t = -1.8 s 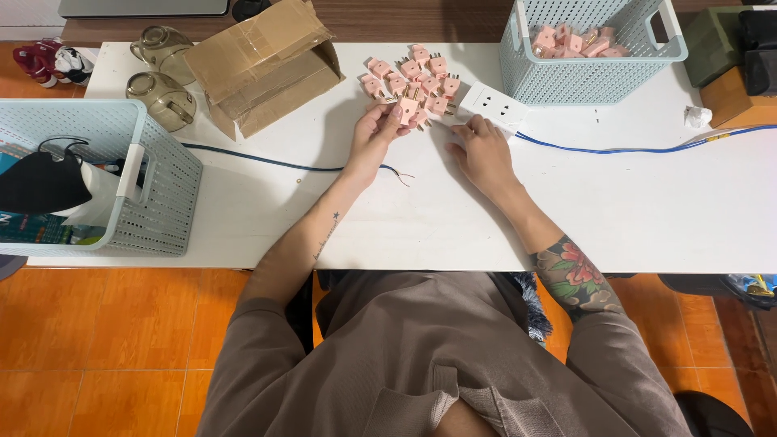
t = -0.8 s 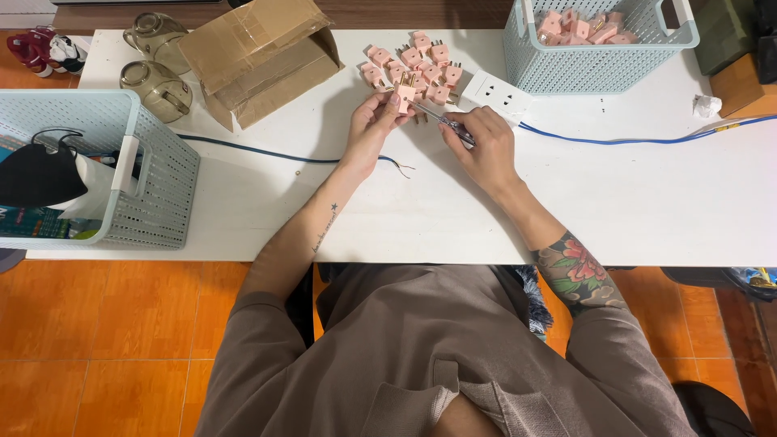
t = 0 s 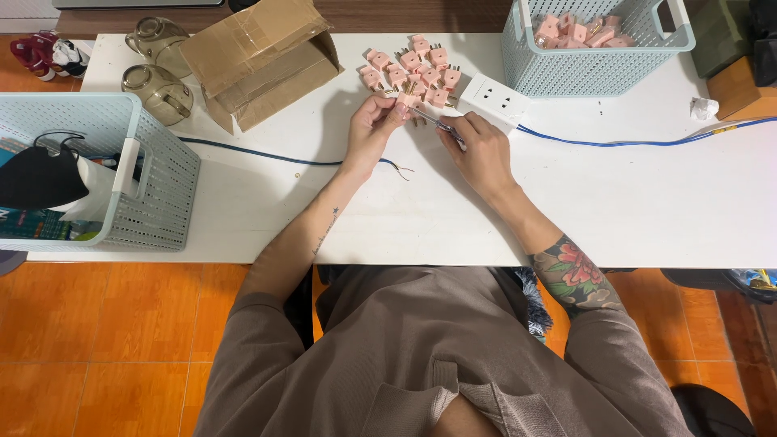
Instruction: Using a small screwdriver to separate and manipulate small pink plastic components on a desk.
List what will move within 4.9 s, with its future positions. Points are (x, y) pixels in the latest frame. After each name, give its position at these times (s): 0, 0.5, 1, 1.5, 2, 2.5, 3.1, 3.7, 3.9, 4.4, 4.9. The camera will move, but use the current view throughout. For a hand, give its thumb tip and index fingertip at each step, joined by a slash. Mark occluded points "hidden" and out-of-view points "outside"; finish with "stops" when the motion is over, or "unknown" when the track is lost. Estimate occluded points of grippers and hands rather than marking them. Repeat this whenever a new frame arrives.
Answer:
right hand: (443, 131)/(444, 122) (438, 130)/(446, 125) (439, 124)/(438, 124) (445, 118)/(438, 124) (436, 125)/(434, 125) (433, 134)/(438, 128) (436, 127)/(434, 133) (442, 122)/(435, 135) (433, 132)/(441, 130) (436, 129)/(433, 134) (435, 131)/(431, 140)

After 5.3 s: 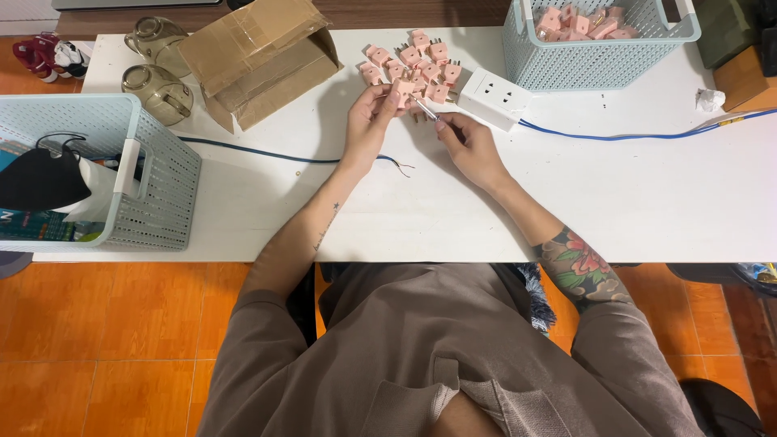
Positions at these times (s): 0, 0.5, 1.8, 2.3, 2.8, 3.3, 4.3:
left hand: (395, 92)/(397, 86) (395, 92)/(400, 92) (405, 102)/(401, 95) (409, 104)/(402, 97) stops
right hand: (438, 122)/(434, 125) (441, 124)/(442, 116) (435, 127)/(441, 120) (431, 131)/(437, 128) (431, 127)/(436, 126) (434, 125)/(435, 125) (426, 134)/(437, 124)

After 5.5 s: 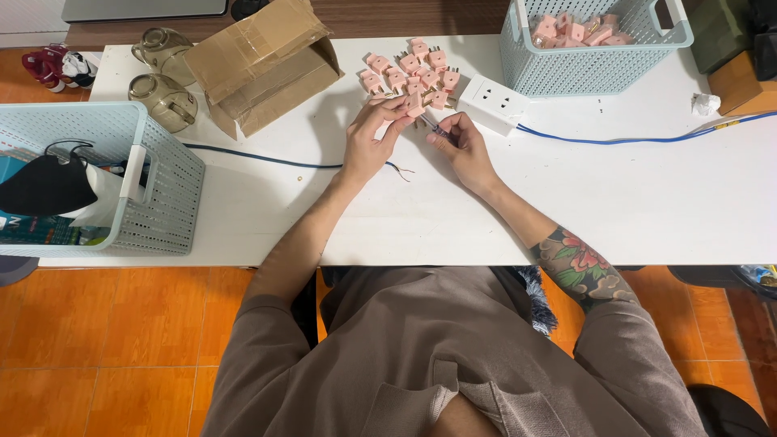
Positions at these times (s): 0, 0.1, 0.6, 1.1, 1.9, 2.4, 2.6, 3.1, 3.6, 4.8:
pink two-pin plug: (414, 106) (414, 107) (417, 110) (422, 125) (378, 102) hidden hidden hidden hidden hidden
brown cardboard box: (263, 64) (263, 64) (263, 64) (263, 64) (283, 74) (298, 58) (296, 52) (282, 37) (283, 44) (289, 61)
left hand: (410, 117)/(405, 115) (409, 118)/(407, 115) (408, 118)/(409, 118) (413, 133)/(414, 121) (263, 68)/(272, 62) (274, 64)/(278, 78) (271, 70)/(276, 76) (277, 71)/(266, 55) (342, 80)/(340, 68) (384, 121)/(382, 117)
right hand: (428, 137)/(435, 130) (431, 134)/(435, 129) (436, 131)/(428, 139) (439, 151)/(438, 103) (383, 108)/(375, 91) (278, 90)/(278, 96) (266, 86)/(264, 98) (265, 98)/(258, 67) (437, 134)/(428, 118) (457, 124)/(454, 122)

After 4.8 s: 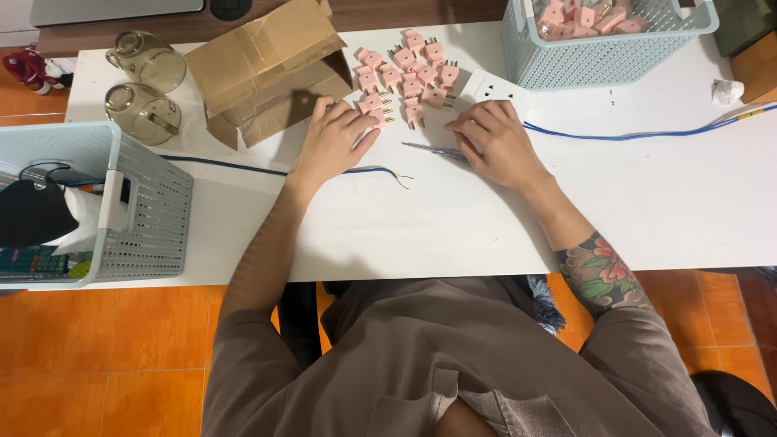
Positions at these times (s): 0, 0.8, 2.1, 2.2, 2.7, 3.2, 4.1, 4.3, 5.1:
small clear-handled screwdriver: (442, 151) (442, 151) (484, 106) (480, 106) (453, 130) (467, 124) (463, 123) (451, 134) (436, 151)
pink two-pin plug: (376, 119) (375, 119) (398, 143) (405, 144) (416, 159) (422, 208) (424, 171) stops
left hand: (377, 131)/(375, 125) (375, 132)/(374, 119) (400, 154)/(400, 137) (408, 154)/(407, 136) (421, 166)/(417, 150) (424, 179)/(425, 159) (429, 184)/(437, 167) (427, 176)/(424, 159) (424, 180)/(418, 163)
right hand: (456, 133)/(453, 130) (444, 144)/(446, 132) (477, 107)/(479, 108) (478, 104)/(477, 103) (458, 132)/(469, 103) (475, 121)/(486, 92) (466, 124)/(479, 87) (449, 138)/(456, 111) (442, 149)/(431, 130)

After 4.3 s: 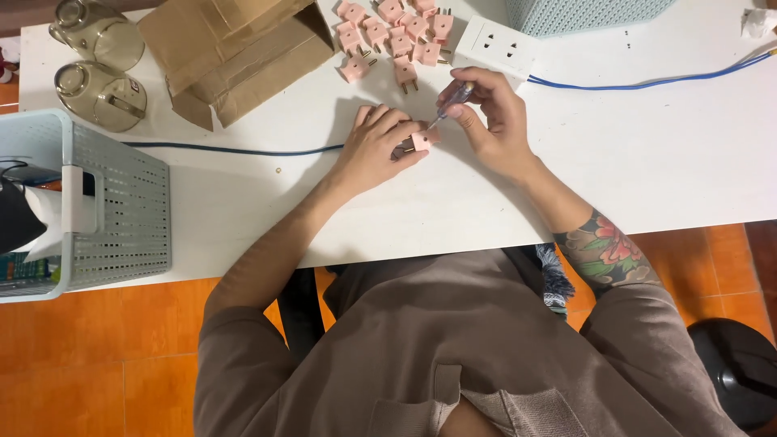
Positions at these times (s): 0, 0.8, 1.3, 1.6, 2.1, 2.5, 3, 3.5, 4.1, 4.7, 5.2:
small clear-handled screwdriver: (452, 103) (436, 122) stops
right hand: (450, 107)/(456, 75) (441, 120)/(428, 99) (440, 119)/(427, 98) (432, 117)/(426, 92) (438, 117)/(421, 106) (438, 116)/(422, 101) (438, 118)/(428, 97) (442, 118)/(428, 100) (429, 125)/(422, 100) (436, 118)/(429, 98) (435, 116)/(422, 91)

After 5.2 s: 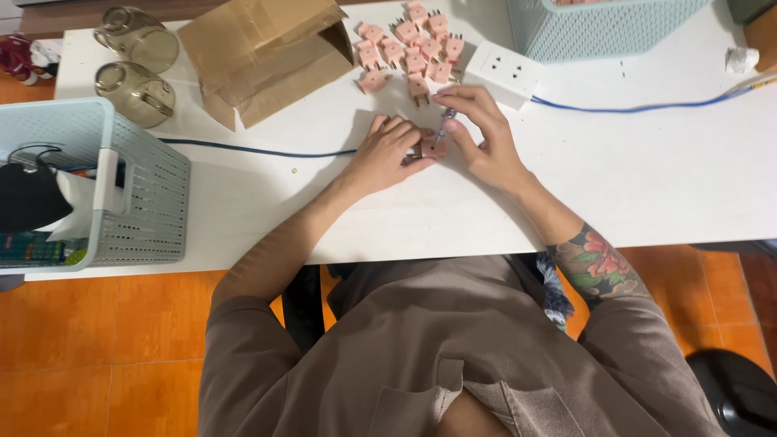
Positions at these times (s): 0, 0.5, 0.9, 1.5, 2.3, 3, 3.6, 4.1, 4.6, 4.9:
small clear-handled screwdriver: (446, 124) (442, 125) (443, 124) (483, 89) (470, 134) (467, 128) (455, 143) (461, 135) stops
pink two-pin plug: (432, 148) (431, 148) (432, 148) (430, 144) (423, 134) (414, 124) (426, 133) (430, 125) (430, 122) (427, 118)
left hand: (434, 162)/(420, 145) (433, 163)/(422, 141) (431, 162)/(424, 139) (431, 156)/(429, 135) (413, 121)/(419, 117) (404, 112)/(409, 108) (429, 138)/(426, 114) (430, 141)/(425, 109) (427, 135)/(426, 105) (422, 128)/(425, 101)
right hand: (446, 118)/(435, 95) (451, 120)/(435, 102) (443, 126)/(432, 103) (489, 83)/(497, 53) (448, 140)/(443, 136) (444, 128)/(441, 111) (425, 149)/(427, 124) (429, 140)/(431, 116) stops

